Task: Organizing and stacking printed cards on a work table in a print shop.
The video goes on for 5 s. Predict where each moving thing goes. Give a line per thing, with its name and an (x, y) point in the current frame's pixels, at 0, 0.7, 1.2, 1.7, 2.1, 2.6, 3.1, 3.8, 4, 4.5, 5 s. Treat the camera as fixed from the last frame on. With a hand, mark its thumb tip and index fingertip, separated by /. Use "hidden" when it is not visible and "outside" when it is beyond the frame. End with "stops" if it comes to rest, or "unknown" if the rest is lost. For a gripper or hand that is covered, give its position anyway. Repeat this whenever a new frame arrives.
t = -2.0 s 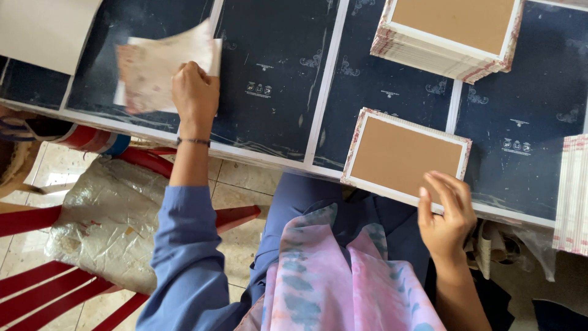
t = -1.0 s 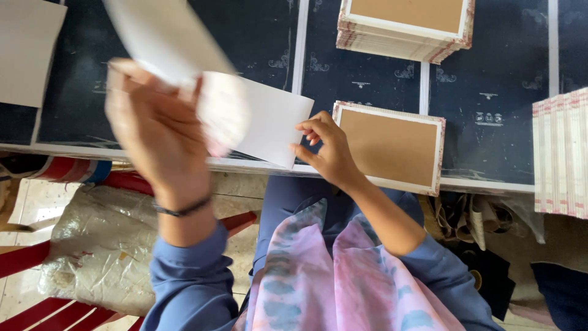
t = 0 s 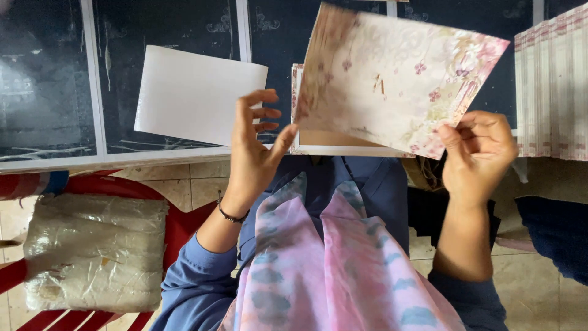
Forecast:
floral printed sheet: (393, 81) (366, 105) (362, 106) (356, 109) stops
brown board with white border: outside outside outside outside outside outside outside outside outside outside (362, 34)
left hand: (296, 126)/(273, 99) (291, 134)/(291, 136) (299, 134)/(293, 132) (294, 134)/(289, 134) (294, 133)/(288, 134) (297, 136)/(297, 114) (295, 111)/(296, 82) (289, 107)/(296, 82) (282, 104)/(295, 77) stops
right hand: (440, 123)/(462, 122) (418, 128)/(430, 121) (411, 127)/(427, 118) (404, 130)/(419, 120) (403, 131)/(420, 119) (406, 133)/(413, 115) (406, 133)/(416, 121) outside outside outside unknown

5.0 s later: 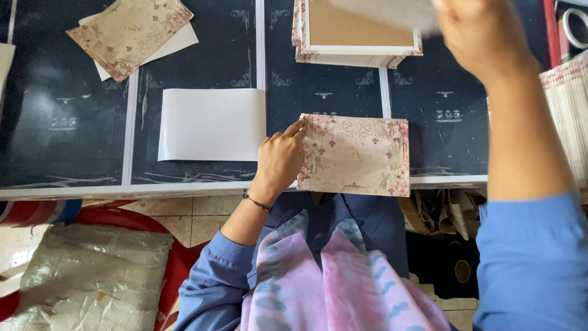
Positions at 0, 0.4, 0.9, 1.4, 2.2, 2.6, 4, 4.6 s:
floral printed sheet: (213, 124) (213, 124) (215, 122) (204, 108) (314, 118) (371, 141) (359, 150) (357, 153)
brown board with white border: (362, 92) (367, 160) (355, 152) (354, 155) (354, 155) hidden hidden hidden
left hand: (295, 146)/(305, 125) (292, 141)/(301, 133) (228, 160)/(230, 151) (179, 106)/(182, 107) (267, 141)/(264, 149) (297, 161)/(293, 162) (309, 173)/(302, 171) (306, 174)/(298, 172)

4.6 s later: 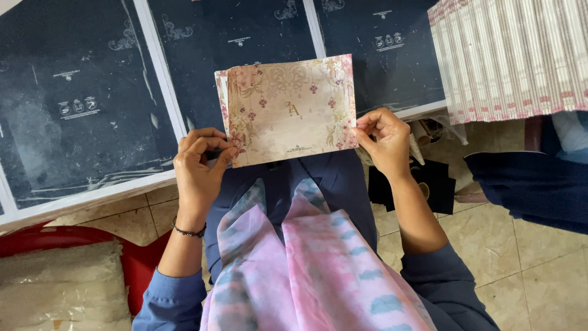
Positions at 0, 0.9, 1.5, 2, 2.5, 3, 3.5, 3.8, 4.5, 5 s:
brown board with white border: outside outside outside outside outside (291, 118) (297, 120) stops
floral printed sheet: outside outside outside outside outside outside outside outside (138, 108) (115, 101)
left hand: (237, 149)/(228, 148) (230, 128)/(227, 103) (228, 126)/(223, 93) (228, 124)/(223, 91) (213, 118)/(211, 96) outside outside outside (110, 118)/(112, 112) outside
right hand: (351, 129)/(358, 120) (352, 132)/(353, 121) (356, 128)/(341, 94) (330, 76)/(345, 71) outside (313, 164)/(310, 145) (366, 135)/(366, 122) (377, 129)/(376, 115) (202, 150)/(191, 144) (156, 157)/(157, 105)

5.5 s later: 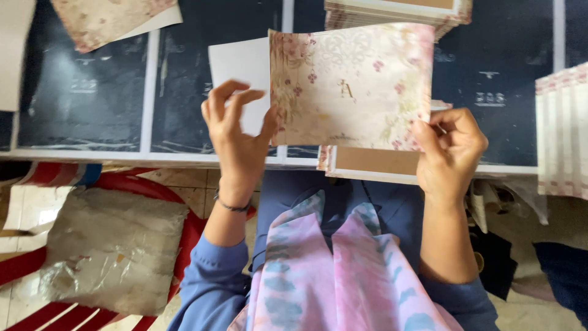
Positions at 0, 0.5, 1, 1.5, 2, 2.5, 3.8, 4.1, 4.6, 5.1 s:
floral printed sheet: (349, 88) (394, 112) (340, 168) (370, 148) (437, 177) hidden hidden hidden hidden hidden
floral printed sheet: (241, 78) (241, 78) (241, 78) (241, 78) (241, 78) (241, 78) (235, 73) (303, 118) (341, 152) (395, 118)
left hand: (272, 106)/(265, 98) (302, 127)/(295, 122) (369, 156)/(351, 98) (340, 153)/(338, 130) (360, 175)/(360, 129) (207, 118)/(214, 110) (180, 28)/(176, 39) (251, 58)/(243, 66) (336, 94)/(326, 100) (320, 140)/(309, 118)
right hand: (417, 120)/(428, 123) (449, 151)/(458, 148) (350, 229)/(349, 235) (393, 151)/(410, 155) (460, 191)/(462, 183) (529, 236)/(526, 235) (478, 159)/(482, 139) (413, 128)/(423, 114) (423, 131)/(427, 134) (474, 159)/(478, 160)

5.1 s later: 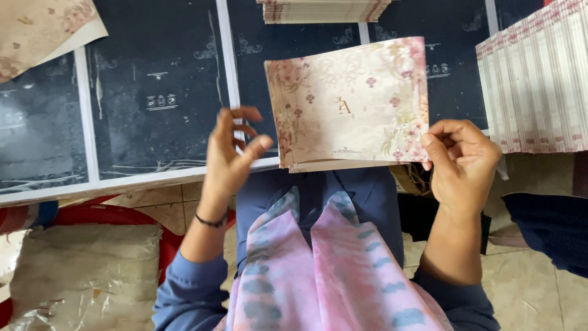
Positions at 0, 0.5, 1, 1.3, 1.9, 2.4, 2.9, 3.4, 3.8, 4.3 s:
floral printed sheet: (347, 103) (356, 110) (350, 120) (348, 120) (351, 119) (361, 117) (358, 117) (340, 120) (334, 119) (331, 112)
left hand: (268, 139)/(256, 117) (282, 146)/(276, 149) (293, 158)/(289, 158) (293, 159)/(289, 159) (293, 160)/(290, 157) (294, 160)/(286, 157) (293, 159)/(281, 154) (286, 149)/(289, 136) (287, 133)/(282, 106) (279, 133)/(281, 103)
right hand: (424, 133)/(428, 133) (423, 141)/(427, 139) (416, 141)/(424, 140) (412, 142)/(418, 140) (408, 143)/(418, 139) (403, 143)/(412, 137) (401, 146)/(409, 141) (403, 144)/(403, 136) (400, 147)/(403, 139) (397, 149)/(393, 107)

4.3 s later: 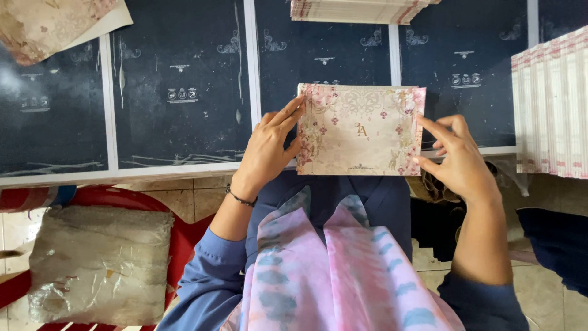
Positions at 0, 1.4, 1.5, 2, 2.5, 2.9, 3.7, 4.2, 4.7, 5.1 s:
floral printed sheet: (361, 130) (343, 136) (343, 136) (343, 136) (343, 136) hidden hidden hidden hidden hidden
brown board with white border: hidden outside outside outside (371, 143) (367, 139) stops
floral printed sheet: (53, 22) (53, 22) (53, 22) (53, 22) (53, 22) (53, 22) (53, 33) (173, 95) (31, 77) (229, 112)
floral printed sheet: (108, 22) (108, 22) (108, 22) (108, 22) (108, 22) (108, 22) (112, 38) (224, 113) (186, 104) (135, 102)
left hand: (299, 136)/(303, 106) (311, 175)/(304, 128) (312, 180)/(303, 127) (311, 180)/(301, 124) (294, 155)/(293, 120) (91, 69)/(91, 52) (38, 85)/(36, 73) (219, 121)/(213, 114) outside (194, 129)/(183, 136)
right hand: (418, 160)/(418, 118) (369, 15)/outside (374, 15)/outside outside (407, 170)/(395, 160) (371, 185)/(377, 166) (454, 163)/(451, 159) (277, 150)/(262, 139) (251, 141)/(251, 143) (290, 157)/(311, 140)

